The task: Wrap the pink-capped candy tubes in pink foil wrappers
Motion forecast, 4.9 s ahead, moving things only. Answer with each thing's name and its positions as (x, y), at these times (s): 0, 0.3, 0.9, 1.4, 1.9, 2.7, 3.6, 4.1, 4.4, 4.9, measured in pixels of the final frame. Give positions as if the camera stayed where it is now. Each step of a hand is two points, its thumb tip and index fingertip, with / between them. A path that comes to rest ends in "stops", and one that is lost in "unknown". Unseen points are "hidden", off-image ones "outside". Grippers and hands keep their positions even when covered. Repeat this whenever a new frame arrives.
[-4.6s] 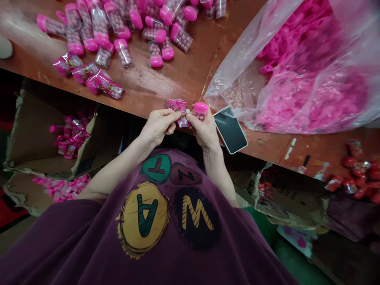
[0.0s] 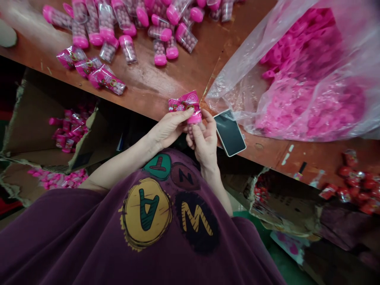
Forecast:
pink-capped candy tube: (195, 123) (196, 121) (193, 118) (191, 119) (184, 113) (134, 81) stops
pink printed foil wrapper: (189, 102) (191, 103) (189, 102) (187, 108) (182, 107) (134, 81) stops
pink-capped candy tube: hidden hidden hidden hidden hidden hidden (198, 116) (205, 116) (205, 115) (208, 120)
pink printed foil wrapper: hidden hidden hidden hidden hidden hidden (181, 108) (186, 117) (185, 119) (182, 110)
left hand: (196, 105)/(193, 118) (197, 108)/(196, 121) (197, 107)/(194, 117) (197, 112)/(194, 119) (189, 107)/(182, 123) (136, 92)/(150, 105) (179, 122)/(185, 120) (191, 116)/(182, 123) (193, 112)/(183, 121) (182, 102)/(178, 111)
right hand: (192, 124)/(200, 109) (191, 124)/(198, 110) (189, 125)/(196, 113) (189, 124)/(196, 111) (184, 117)/(189, 107) (153, 37)/(156, 58) (186, 113)/(194, 111) (190, 116)/(197, 106) (191, 112)/(197, 106) (207, 110)/(202, 116)

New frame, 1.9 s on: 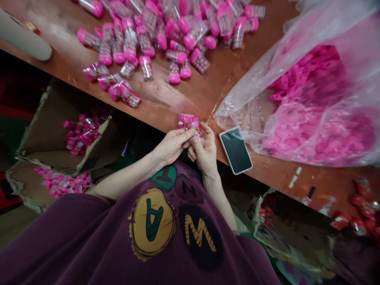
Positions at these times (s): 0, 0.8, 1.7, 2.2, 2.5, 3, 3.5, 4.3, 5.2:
pink-capped candy tube: (194, 131) (148, 97) stops
pink printed foil wrapper: (192, 125) (148, 97) stops
pink-capped candy tube: hidden hidden (207, 134) (213, 135) (213, 134) (216, 140) (210, 142) (201, 139) (195, 134)
pink printed foil wrapper: hidden hidden (190, 125) (195, 134) (193, 136) (192, 127) (191, 123) (194, 124) (186, 119)
left hand: (198, 127)/(191, 140) (149, 107)/(161, 119) (187, 138)/(193, 136) (201, 135)/(191, 140) (202, 131)/(192, 138) (192, 120)/(187, 128) (190, 116)/(187, 125) (201, 125)/(197, 131) (202, 122)/(197, 131)
right hand: (194, 136)/(199, 125) (171, 62)/(171, 78) (195, 131)/(203, 129) (199, 135)/(206, 125) (200, 130)/(206, 124) (216, 131)/(211, 135) (224, 135)/(204, 138) (194, 139)/(207, 138) (193, 140)/(201, 130)

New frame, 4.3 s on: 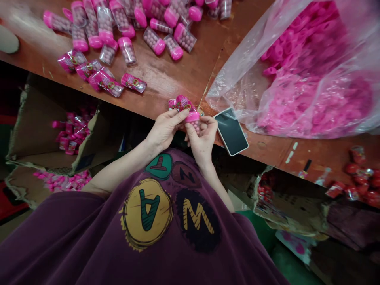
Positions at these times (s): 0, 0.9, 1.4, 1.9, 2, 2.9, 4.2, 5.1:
pink-capped candy tube: (194, 122) (187, 117) (185, 118) (187, 117) (187, 117) (141, 85) (135, 95) (135, 95)
pink printed foil wrapper: (184, 106) (175, 101) (173, 103) (181, 103) (179, 103) (141, 85) (135, 95) (135, 95)
pink-capped candy tube: (154, 42) (154, 42) (154, 42) (154, 42) (154, 42) (154, 42) (211, 112) (209, 115)
pink printed foil wrapper: hidden hidden hidden hidden hidden hidden (188, 114) (191, 121)
left hand: (192, 105)/(189, 114) (192, 102)/(188, 113) (188, 102)/(189, 112) (194, 110)/(193, 115) (191, 106)/(190, 113) (142, 79)/(158, 96) (192, 128)/(190, 118) (194, 119)/(189, 126)
right hand: (186, 122)/(200, 120) (184, 123)/(193, 112) (183, 125)/(193, 110) (190, 120)/(194, 106) (187, 122)/(194, 106) (153, 83)/(156, 70) (193, 110)/(202, 111) (194, 116)/(201, 110)

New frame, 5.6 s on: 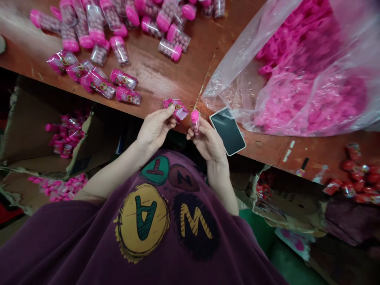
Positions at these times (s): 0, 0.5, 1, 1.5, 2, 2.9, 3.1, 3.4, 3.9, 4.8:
pink-capped candy tube: (195, 121) (189, 123) (192, 122) (191, 126) (194, 126) (188, 124) (187, 122) (190, 121) (163, 102) (144, 89)
pink printed foil wrapper: (179, 111) (179, 107) (182, 108) (183, 112) (181, 110) (181, 108) (184, 112) (188, 114) (161, 99) (144, 89)
left hand: (178, 103)/(172, 112) (178, 101)/(175, 114) (183, 103)/(179, 114) (183, 106)/(181, 116) (179, 103)/(177, 112) (190, 109)/(186, 121) (192, 113)/(187, 125) (196, 118)/(192, 131) (166, 99)/(171, 113) (157, 112)/(158, 127)
right hand: (195, 124)/(193, 122) (184, 124)/(194, 117) (186, 123)/(194, 118) (186, 130)/(192, 123) (194, 124)/(196, 126) (182, 129)/(191, 119) (187, 122)/(192, 114) (194, 118)/(195, 113) (165, 111)/(167, 107) (135, 34)/(126, 21)

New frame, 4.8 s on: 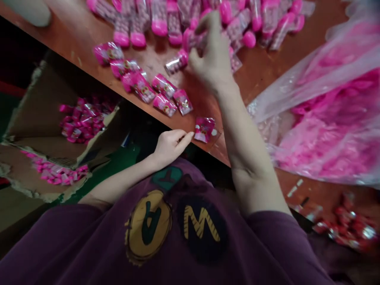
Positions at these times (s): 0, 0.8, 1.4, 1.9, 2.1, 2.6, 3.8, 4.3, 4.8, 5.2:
pink-capped candy tube: (196, 41) (225, 143) (226, 137) (231, 141) (230, 142) (220, 146) (215, 151) (217, 154) (216, 147) (214, 145)
pink printed foil wrapper: hidden (208, 134) (209, 138) (213, 143) (213, 138) (211, 132) (214, 131) (218, 134) (213, 132) (213, 128)
left hand: (194, 133)/(188, 144) (208, 145)/(208, 143) (212, 137)/(208, 140) (222, 140)/(209, 147) (218, 135)/(207, 142) (217, 124)/(208, 138) (225, 141)/(217, 146) (233, 145)/(217, 155) (229, 140)/(219, 150) (228, 139)/(215, 150)
right hand: (194, 50)/(192, 36) (220, 141)/(222, 141) (216, 140)/(224, 132) (222, 143)/(225, 139) (241, 137)/(226, 138) (220, 149)/(225, 137) (215, 156)/(224, 137) (221, 156)/(222, 144) (215, 155)/(222, 140) (220, 153)/(221, 141)

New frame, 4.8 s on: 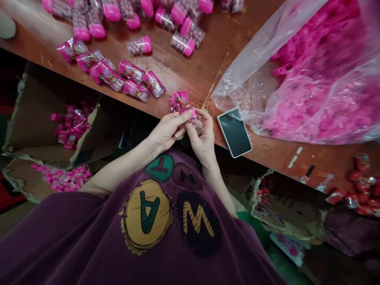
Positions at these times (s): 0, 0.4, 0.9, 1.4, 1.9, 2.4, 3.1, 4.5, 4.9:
pink-capped candy tube: (192, 120) (190, 119) (187, 124) (191, 124) (190, 123) (171, 66) (163, 69) stops
pink printed foil wrapper: (184, 105) (183, 100) (179, 105) (183, 108) (186, 114) (170, 63) (163, 69) stops
pink-capped candy tube: (139, 47) (139, 47) (139, 47) (139, 47) (139, 47) (139, 47) (153, 33) (202, 115) (193, 108)
left hand: (198, 106)/(193, 121) (197, 106)/(189, 121) (192, 108)/(189, 122) (195, 114)/(192, 125) (196, 115)/(190, 126) (166, 85)/(171, 101) (170, 113)/(175, 117) (181, 112)/(183, 113) (178, 108)/(181, 103)
right hand: (187, 125)/(196, 112) (192, 122)/(196, 113) (189, 126)/(194, 116) (191, 127)/(198, 115) (192, 121)/(196, 115) (170, 67)/(176, 62) (154, 27)/(148, 24) (196, 113)/(198, 104) (181, 110)/(189, 100)

